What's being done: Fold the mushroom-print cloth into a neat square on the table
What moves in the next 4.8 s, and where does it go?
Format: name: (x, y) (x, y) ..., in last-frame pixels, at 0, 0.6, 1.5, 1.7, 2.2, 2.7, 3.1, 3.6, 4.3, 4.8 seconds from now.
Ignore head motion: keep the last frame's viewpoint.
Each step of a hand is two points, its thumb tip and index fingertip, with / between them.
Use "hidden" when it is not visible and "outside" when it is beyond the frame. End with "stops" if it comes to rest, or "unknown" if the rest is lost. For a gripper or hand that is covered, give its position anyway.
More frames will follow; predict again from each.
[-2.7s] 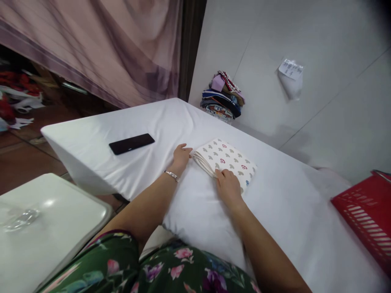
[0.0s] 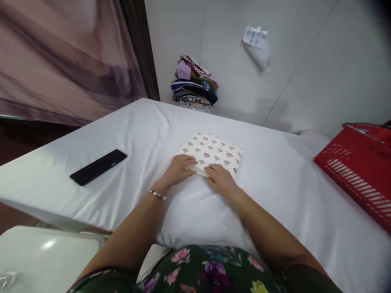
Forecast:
white mushroom-print cloth: (210, 154) (209, 151) (207, 159) (208, 160) (209, 164) (201, 156) (205, 152) (206, 152) (205, 152) (204, 157)
left hand: (195, 172)/(198, 164) (189, 167)/(195, 166) (184, 151)/(177, 150) (186, 151)/(181, 152) (188, 147)/(183, 146) (192, 134)/(188, 124) (193, 162)/(193, 152) (185, 173)/(191, 167) (196, 167)/(196, 158) (197, 170)/(196, 159)
right hand: (210, 178)/(204, 173) (207, 176)/(202, 172) (232, 152)/(230, 147) (231, 148)/(233, 144) (232, 154)/(232, 151) (223, 164)/(227, 156) (226, 174)/(225, 161) (225, 177)/(219, 170) (223, 178)/(219, 177) (205, 145)/(209, 137)

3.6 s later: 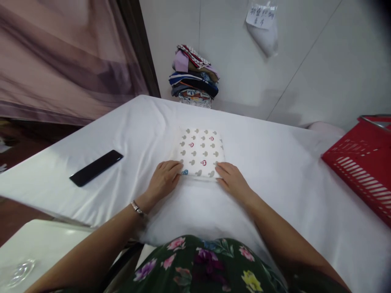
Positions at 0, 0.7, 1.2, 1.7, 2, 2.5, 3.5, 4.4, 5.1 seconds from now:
white mushroom-print cloth: (200, 152) (199, 152) (199, 156) (197, 157) (195, 158) (195, 158) (197, 156) (197, 159) (197, 159)
left hand: (178, 174)/(185, 167) (189, 168)/(190, 158) (192, 170)/(190, 158) (192, 171)/(191, 159) (193, 171)/(191, 159) (192, 170)/(190, 159) (174, 159)/(170, 154) (175, 154)/(171, 160) (179, 137)/(175, 143)
right hand: (219, 178)/(214, 171) (217, 179)/(213, 178) (201, 143)/(205, 134) (179, 139)/(182, 132) (174, 140)/(177, 132) (180, 147)/(180, 138) (218, 164)/(226, 155) (216, 168)/(223, 157) (217, 167)/(223, 158)

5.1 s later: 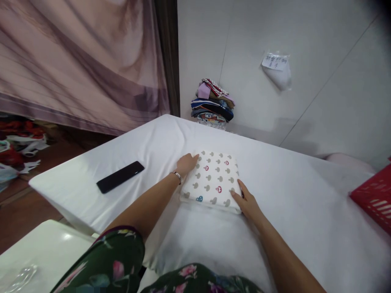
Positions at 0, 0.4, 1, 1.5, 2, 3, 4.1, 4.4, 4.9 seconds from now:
left hand: (197, 155)/(192, 160) (196, 152)/(192, 156) (196, 169)/(193, 161) (192, 186)/(188, 176) (177, 204)/(177, 194) (181, 201)/(181, 202) (184, 195)/(184, 191) stops
right hand: (233, 191)/(238, 181) (233, 191)/(238, 181) (233, 191)/(238, 181) (233, 192)/(239, 181) (221, 207)/(218, 194) (197, 199)/(191, 194) (194, 161)/(194, 154) (194, 158)/(194, 155) (193, 158)/(198, 154)

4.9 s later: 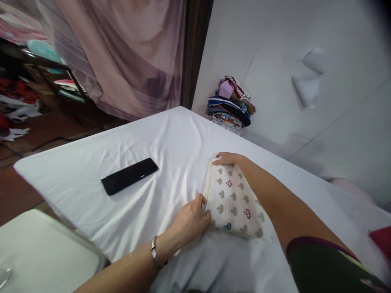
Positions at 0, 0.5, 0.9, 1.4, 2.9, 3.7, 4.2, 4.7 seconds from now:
white mushroom-print cloth: (235, 199) (236, 197) (247, 178) (239, 177) (241, 186) (239, 186) stops
left hand: (205, 212)/(205, 206) (206, 212)/(203, 195) (212, 180)/(208, 180) (208, 192)/(216, 189) (224, 201)/(219, 202) (219, 203)/(218, 202) (226, 204)/(222, 205) (222, 191)/(221, 179)
right hand: (213, 164)/(215, 158) (228, 163)/(225, 158) (264, 145)/(262, 139) (271, 195)/(264, 189) (272, 218)/(265, 214) (265, 218)/(259, 215) (255, 217)/(248, 214) (254, 212)/(249, 217)

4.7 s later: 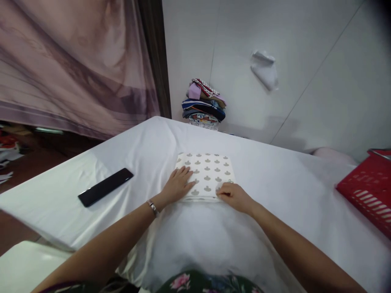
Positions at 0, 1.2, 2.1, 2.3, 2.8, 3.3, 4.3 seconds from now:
left hand: (194, 183)/(194, 173) (191, 164)/(185, 156) (188, 164)/(177, 160) (195, 169)/(190, 160) (231, 190)/(230, 186) (229, 184)/(227, 185) (224, 181)/(224, 181)
right hand: (220, 193)/(217, 198) (220, 166)/(224, 158) (232, 181)/(236, 171) (239, 185)/(239, 179) (238, 193)/(236, 189) (233, 191)/(235, 194) (238, 188)/(234, 184)

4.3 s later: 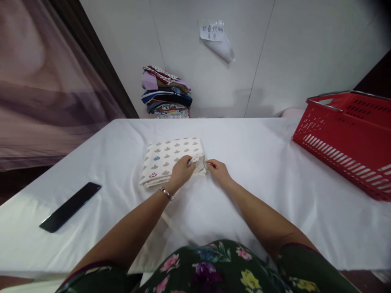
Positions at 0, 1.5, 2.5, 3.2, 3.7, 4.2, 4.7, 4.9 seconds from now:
right hand: (208, 166)/(204, 164) (203, 161)/(203, 163) (205, 157)/(205, 162) (201, 159)/(203, 164) (199, 163)/(199, 160) (200, 166)/(199, 165) (201, 163)/(202, 165) (203, 165)/(204, 165)

